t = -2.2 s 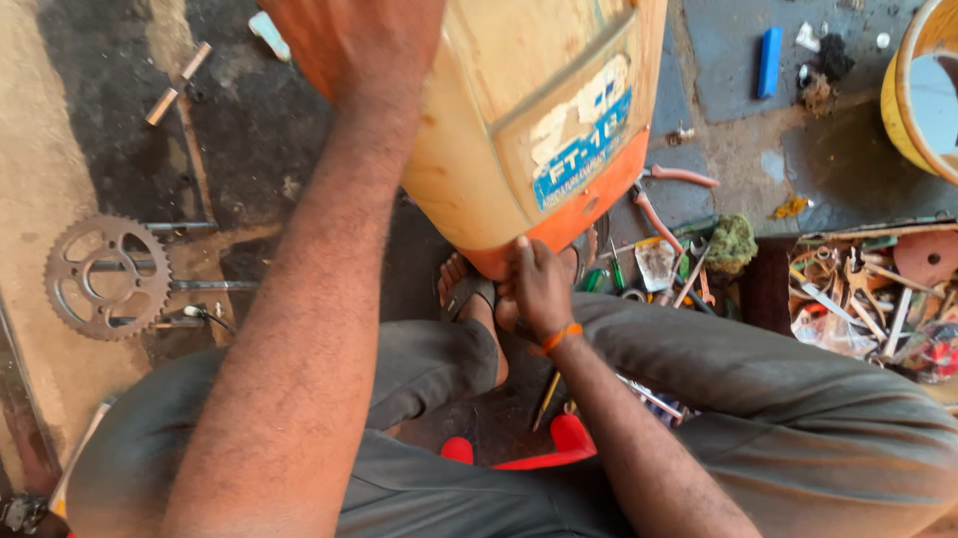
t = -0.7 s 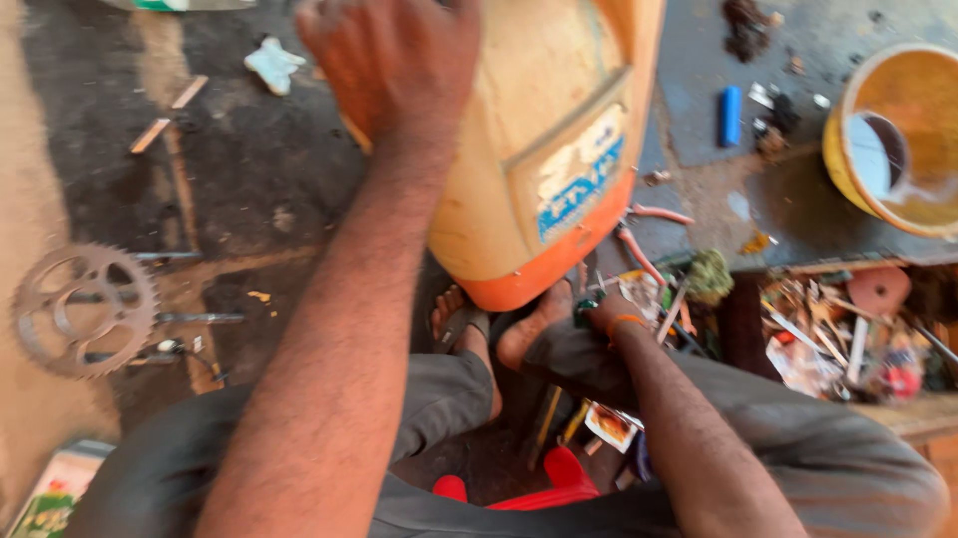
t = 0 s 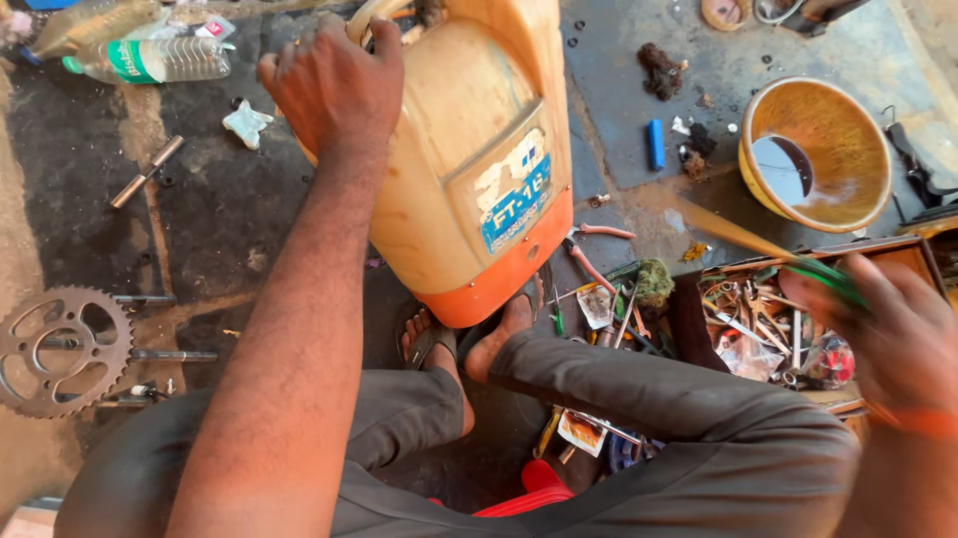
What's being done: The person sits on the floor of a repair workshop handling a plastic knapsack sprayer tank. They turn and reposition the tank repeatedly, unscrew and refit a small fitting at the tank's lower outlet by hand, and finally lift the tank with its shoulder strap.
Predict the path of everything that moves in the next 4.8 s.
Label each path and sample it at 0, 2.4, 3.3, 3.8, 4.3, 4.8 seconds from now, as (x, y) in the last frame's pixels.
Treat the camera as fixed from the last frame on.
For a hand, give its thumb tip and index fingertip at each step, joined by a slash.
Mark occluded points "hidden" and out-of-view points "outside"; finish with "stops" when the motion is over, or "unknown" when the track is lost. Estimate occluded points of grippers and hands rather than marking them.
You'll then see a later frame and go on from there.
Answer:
yellow knapsack sprayer tank with orange base, straps and hose: (472, 164) (456, 175) (456, 174) (452, 168) (463, 158) (465, 125)
long screwdriver with green handle: (778, 254) (573, 388) (565, 373) (565, 381) (651, 316) (598, 315)
left hand: (371, 19)/(344, 47) (377, 20)/(362, 51) (378, 15)/(352, 45) (373, 17)/(339, 34) (393, 33)/(337, 30) outside
right hand: (847, 275)/(827, 283) (588, 399)/(576, 413) (588, 397)/(590, 390) (580, 395)/(553, 409) (646, 333)/(627, 338) (576, 332)/(587, 330)

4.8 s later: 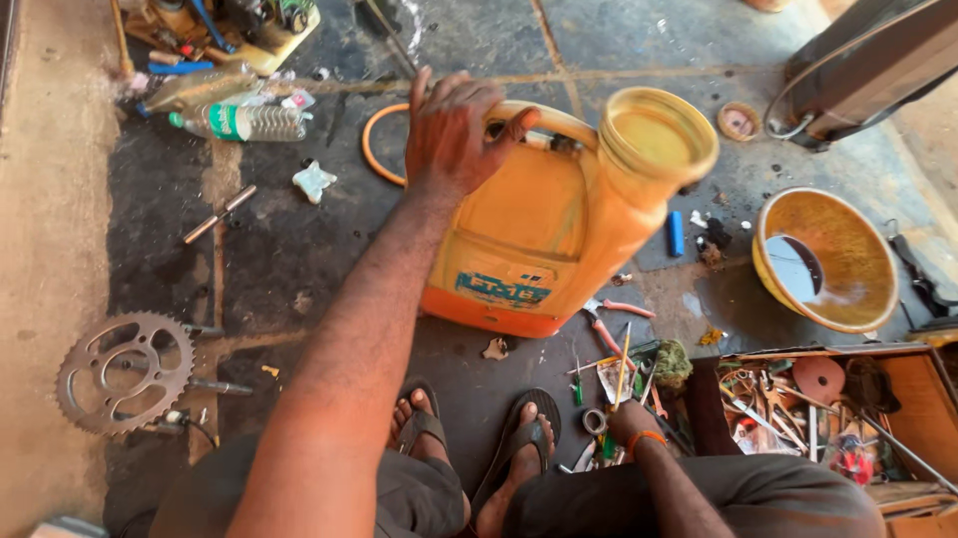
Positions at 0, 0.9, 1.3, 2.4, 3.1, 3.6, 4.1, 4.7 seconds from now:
yellow knapsack sprayer tank with orange base, straps and hose: (531, 217) (514, 228) (472, 205) (508, 238) (539, 211) (566, 215) (557, 220) (564, 225)
long screwdriver with green handle: (618, 392) (583, 404) stops
left hand: (532, 120)/(497, 98) (464, 108)/(435, 88) (541, 259)/(415, 231) (454, 355)/(428, 334) (421, 345)/(421, 339) (327, 241)/(272, 257) (447, 82)/(456, 91) (408, 203)/(412, 205)
right hand: (599, 407)/(610, 406) (637, 240)/(616, 238) (612, 84)/(566, 98) (559, 202)/(564, 201) (597, 186)/(603, 168) (624, 181)/(635, 161) (635, 237)/(670, 217) (635, 234)/(667, 211)

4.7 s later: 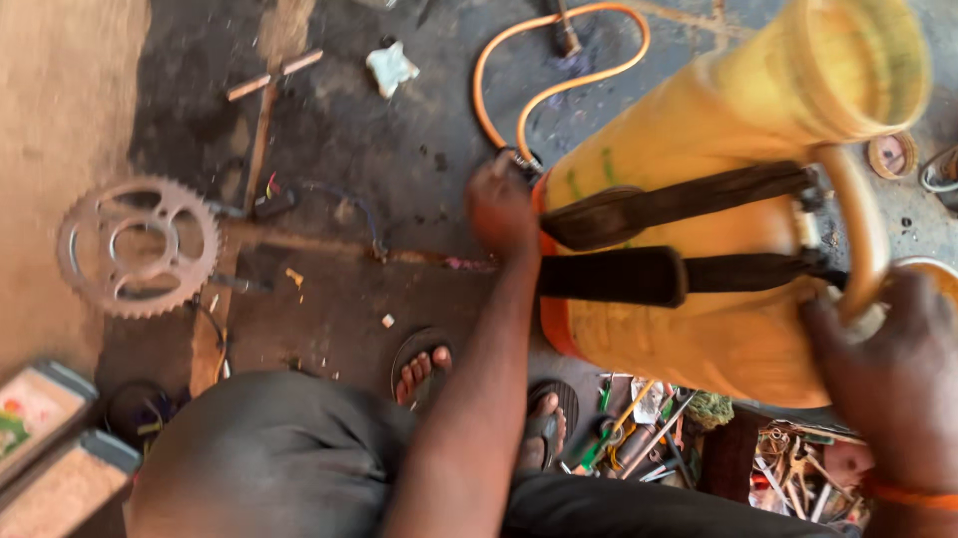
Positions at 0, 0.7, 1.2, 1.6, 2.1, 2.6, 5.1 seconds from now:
yellow knapsack sprayer tank with orange base, straps and hose: (704, 247) (672, 236) (681, 235) (640, 304) (664, 259) (674, 213) hidden
left hand: (518, 150)/(518, 151) (565, 271)/(558, 267) (568, 134)/(568, 112) (498, 249)/(483, 222) (493, 256)/(479, 221) (472, 257)/(472, 234) (320, 367)/(306, 359)
right hand: (803, 300)/(858, 285) (808, 184)/(805, 164) (762, 229)/(811, 234) (715, 317)/(750, 299) (751, 218)/(793, 198) (779, 121)/(820, 95) unknown

